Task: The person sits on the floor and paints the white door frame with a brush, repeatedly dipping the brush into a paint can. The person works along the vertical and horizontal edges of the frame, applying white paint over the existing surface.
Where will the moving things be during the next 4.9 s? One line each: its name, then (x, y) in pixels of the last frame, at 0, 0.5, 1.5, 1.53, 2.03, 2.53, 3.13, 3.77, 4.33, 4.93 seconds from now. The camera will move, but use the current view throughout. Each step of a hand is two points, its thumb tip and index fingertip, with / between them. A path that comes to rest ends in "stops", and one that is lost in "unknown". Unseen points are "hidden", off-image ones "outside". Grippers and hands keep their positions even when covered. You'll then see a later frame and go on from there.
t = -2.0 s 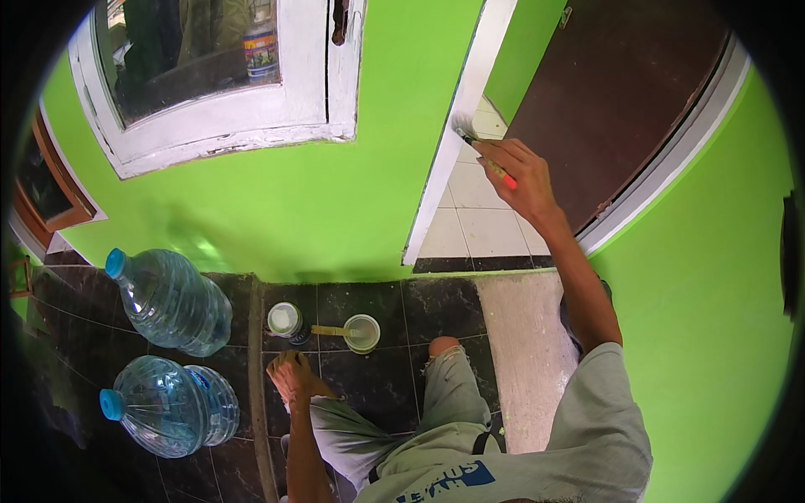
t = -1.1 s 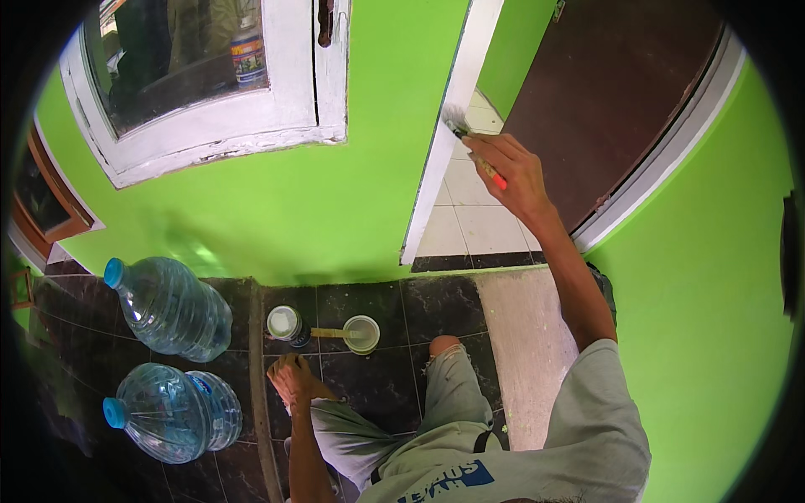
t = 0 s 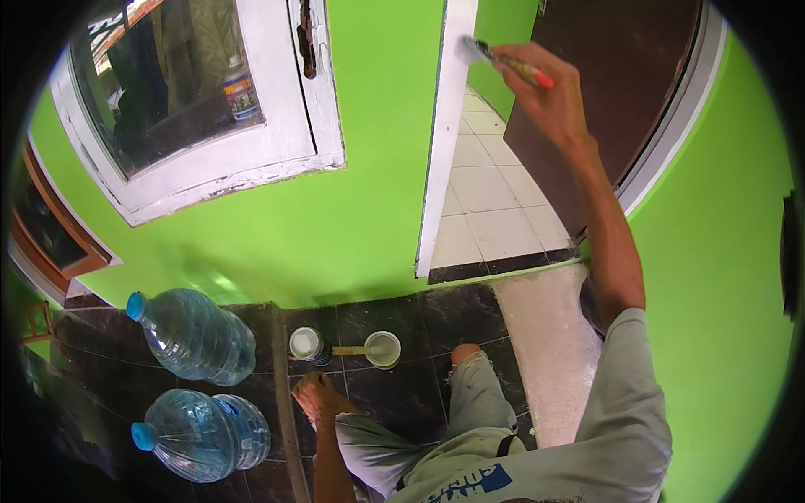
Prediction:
paintbrush with red-tipped wooden handle: (503, 62) (483, 133) outside outside outside outside outside outside outside outside
right hand: (500, 66)/(496, 51) (488, 148)/(477, 127) outside outside outside outside outside outside outside outside

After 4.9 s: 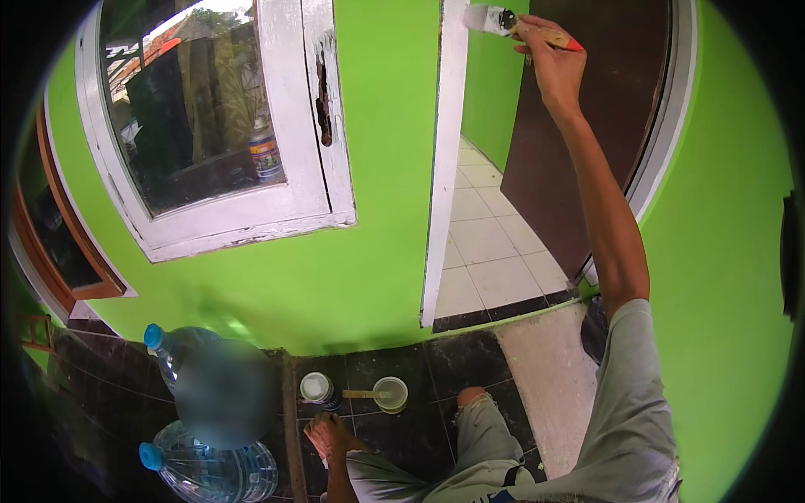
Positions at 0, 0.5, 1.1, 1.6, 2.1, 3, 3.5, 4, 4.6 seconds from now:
paintbrush with red-tipped wooden handle: (523, 29) (515, 13) (503, 15) (512, 41) (498, 24) (494, 68) (481, 140) (468, 203) (465, 219)
right hand: (521, 25)/(518, 18) (513, 13)/(509, 8) (501, 16)/(498, 10) (511, 35)/(510, 30) (493, 24)/(494, 17) (494, 76)/(490, 59) (497, 2)/outside (471, 211)/(462, 200) (477, 231)/(458, 215)

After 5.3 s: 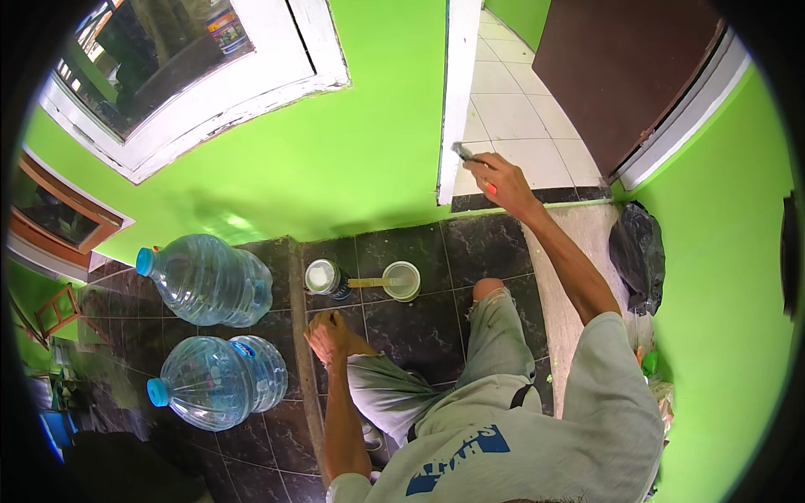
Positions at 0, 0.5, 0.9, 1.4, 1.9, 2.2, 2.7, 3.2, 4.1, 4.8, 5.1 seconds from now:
paintbrush with red-tipped wooden handle: (474, 169) (469, 169) (473, 176) (481, 167) (474, 171) (477, 178) (478, 170) (488, 138) (504, 227) (520, 296) (521, 311)
left hand: (335, 315)/(330, 315) (335, 314)/(329, 315) (337, 313)/(331, 313) (336, 314)/(331, 314) (337, 315)/(331, 315) (337, 314)/(331, 314) (338, 313)/(332, 314) (337, 312)/(334, 314) (331, 316)/(325, 309) (425, 307)/(388, 295) (426, 298)/(384, 282)
right hand: (479, 179)/(467, 166) (476, 184)/(467, 175) (477, 185)/(470, 176) (482, 175)/(476, 165) (478, 179)/(470, 171) (478, 188)/(473, 181) (483, 180)/(474, 173) (495, 148)/(483, 140) (513, 228)/(510, 222) (544, 307)/(535, 294) (544, 321)/(535, 309)

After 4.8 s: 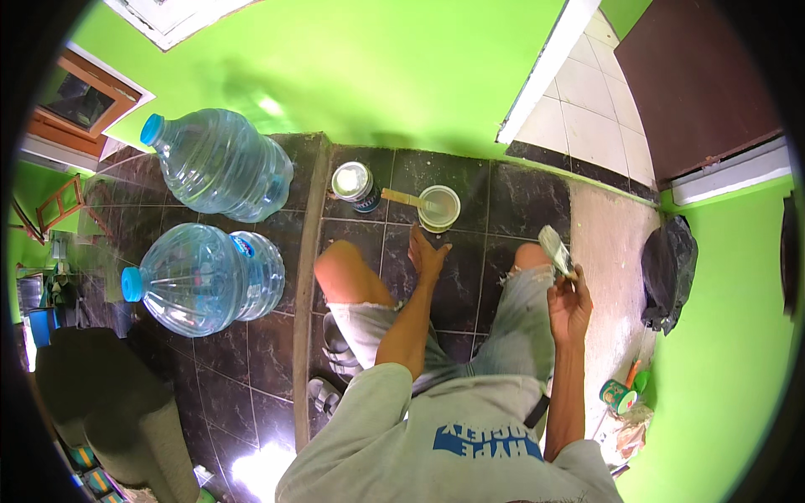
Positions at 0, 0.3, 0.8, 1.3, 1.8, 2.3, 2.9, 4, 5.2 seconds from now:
paintbrush with red-tipped wooden handle: (561, 262) (557, 278) (541, 286) (564, 309) (646, 193) hidden hidden hidden hidden
yellow paint can with wooden stir stick: (438, 209) (435, 210) (435, 207) (449, 204) (707, 390) hidden hidden hidden hidden
left hand: (449, 245)/(412, 222) (453, 236)/(413, 208) (449, 229)/(419, 203) (466, 237)/(429, 204) (567, 387)/(509, 269) unknown
right hand: (582, 281)/(577, 265) (578, 296)/(572, 281) (563, 294)/(553, 281) (584, 320)/(574, 304) (672, 224)/(656, 194) unknown

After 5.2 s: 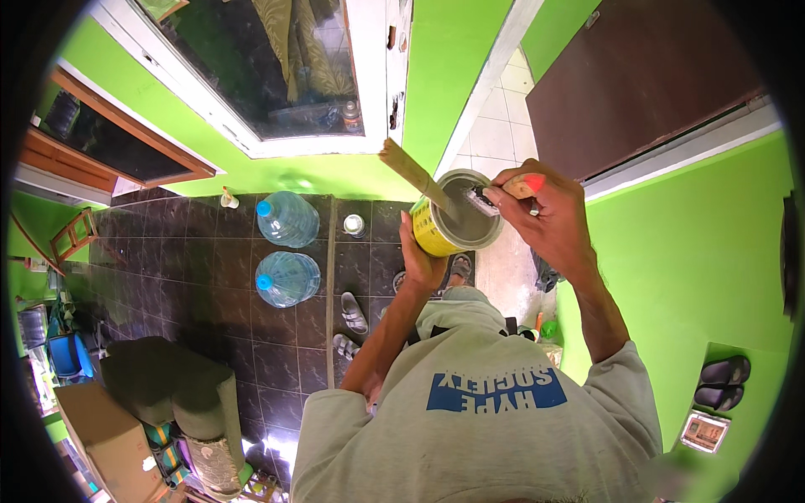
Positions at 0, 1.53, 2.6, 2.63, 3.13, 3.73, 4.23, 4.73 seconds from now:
paintbrush with red-tipped wooden handle: (501, 194) (536, 191) (541, 210) (541, 209) (553, 181) (551, 137) (540, 75) (531, 81)
yellow paint can with wooden stir stick: (455, 214) (465, 212) (464, 207) (464, 207) (456, 200) (445, 199) (426, 225) (431, 226)
left hand: (399, 213)/(436, 199) (410, 212)/(444, 197) (410, 205)/(441, 193) (410, 205)/(441, 193) (405, 199)/(435, 186) (393, 200)/(420, 184) (379, 235)/(401, 212) (383, 239)/(407, 216)
right hand: (493, 193)/(500, 189) (537, 181)/(535, 181) (546, 219)/(541, 210) (546, 219)/(542, 210) (571, 174)/(566, 169) (560, 148)/(559, 129) (540, 85)/(541, 68) (532, 86)/(529, 71)

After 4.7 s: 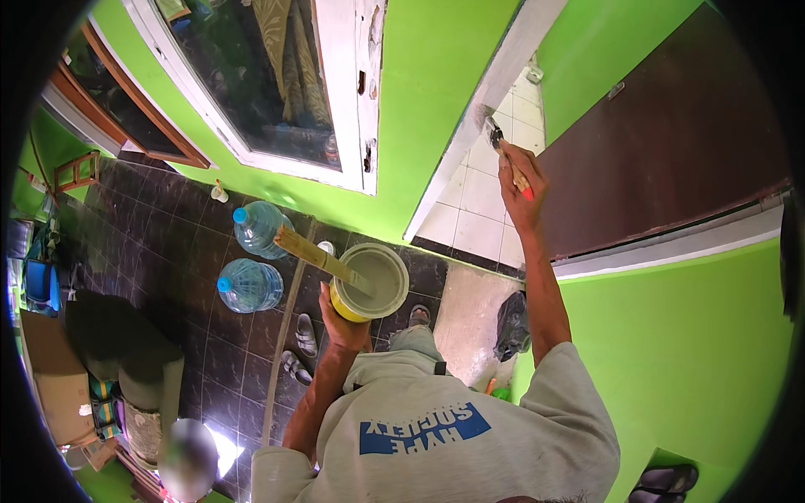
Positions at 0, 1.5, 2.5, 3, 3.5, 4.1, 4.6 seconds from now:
paintbrush with red-tipped wooden handle: (504, 152) (495, 166) (489, 164) (487, 172) (482, 180) (465, 191) (469, 178)
right hand: (505, 158)/(505, 140) (493, 174)/(492, 155) (486, 178)/(487, 158) (484, 182)/(482, 163) (480, 189)/(478, 171) (464, 204)/(457, 189) (470, 195)/(464, 179)

